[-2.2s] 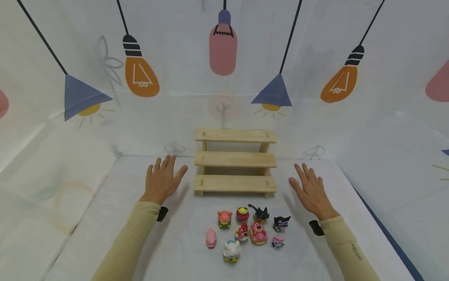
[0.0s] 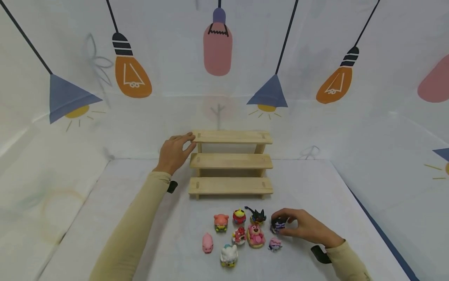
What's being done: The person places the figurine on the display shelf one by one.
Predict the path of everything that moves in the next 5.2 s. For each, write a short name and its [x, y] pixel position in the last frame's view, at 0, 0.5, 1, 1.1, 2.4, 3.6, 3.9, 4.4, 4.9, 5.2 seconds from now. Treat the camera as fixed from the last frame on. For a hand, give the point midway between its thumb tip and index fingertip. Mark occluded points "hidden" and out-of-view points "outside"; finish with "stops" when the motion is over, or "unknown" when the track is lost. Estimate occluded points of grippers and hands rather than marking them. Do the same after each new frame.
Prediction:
black and purple Kuromi figurine: [278, 225] [277, 225] [281, 207] [281, 203] [230, 147] [209, 129] stops
right hand: [277, 229] [278, 229] [281, 210] [281, 206] [232, 146] [208, 128] [208, 128] [220, 119] [237, 138] [246, 154]

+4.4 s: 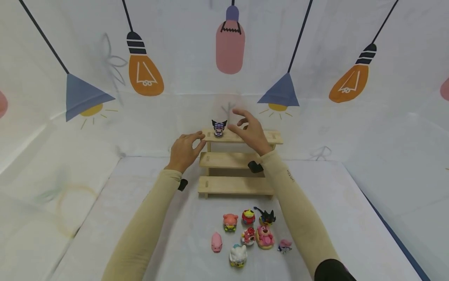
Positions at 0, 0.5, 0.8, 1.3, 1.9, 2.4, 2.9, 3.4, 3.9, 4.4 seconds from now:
yellow Pikachu figurine with dark spiky hat: [267, 218] [267, 218] [267, 218] [267, 218] [267, 218] [268, 217] [268, 218] [268, 218] [268, 212] [270, 203]
right hand: [231, 118] [248, 137] [257, 153] [274, 178] [275, 211] [272, 221] [270, 223] [270, 224] [270, 218] [273, 208]

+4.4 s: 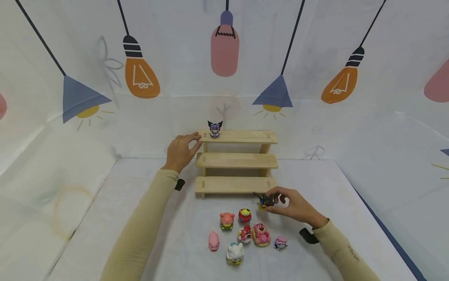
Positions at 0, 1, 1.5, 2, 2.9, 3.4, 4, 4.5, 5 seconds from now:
yellow Pikachu figurine with dark spiky hat: [265, 202] [260, 171] [252, 154] [243, 138] [238, 131] stops
right hand: [268, 206] [263, 175] [256, 155] [245, 138] [238, 129] [237, 130] [251, 131] [268, 153] [286, 201]

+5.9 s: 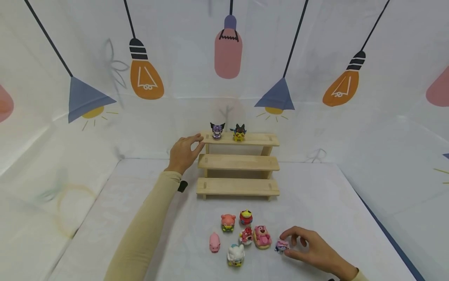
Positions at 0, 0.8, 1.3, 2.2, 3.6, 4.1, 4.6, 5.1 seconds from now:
small pink and white figurine: [282, 245] [282, 244] [283, 231] [272, 184] [260, 137] [258, 133] stops
right hand: [285, 248] [284, 248] [285, 234] [275, 187] [262, 135] [259, 131] [258, 132] [262, 129]

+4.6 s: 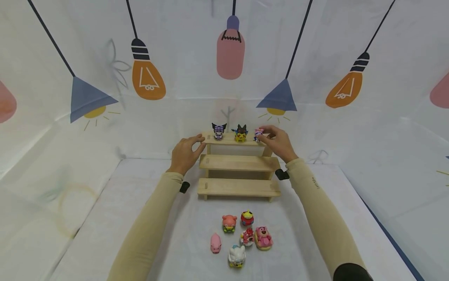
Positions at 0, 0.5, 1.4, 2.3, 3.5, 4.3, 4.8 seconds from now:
pink bear figurine on a tan base: [264, 238] [264, 238] [264, 238] [264, 238] [263, 239] [267, 229] [265, 211]
left hand: [204, 142] [204, 141] [204, 152] [206, 165] stops
right hand: [260, 132] [264, 130] [274, 145] [270, 205] [265, 241] [269, 232] [268, 214]

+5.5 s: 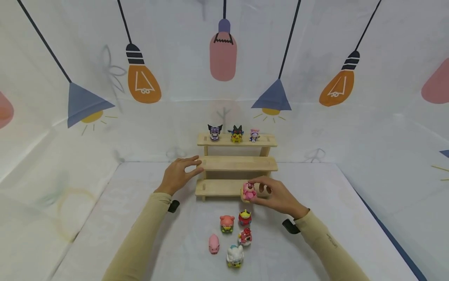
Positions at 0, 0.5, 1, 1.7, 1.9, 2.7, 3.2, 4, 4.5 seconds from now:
pink bear figurine on a tan base: [248, 192] [238, 180] [229, 171] [217, 161] stops
right hand: [250, 195] [241, 181] [230, 172] [217, 161] [216, 159] [216, 159] [220, 158] [236, 173] [242, 191]

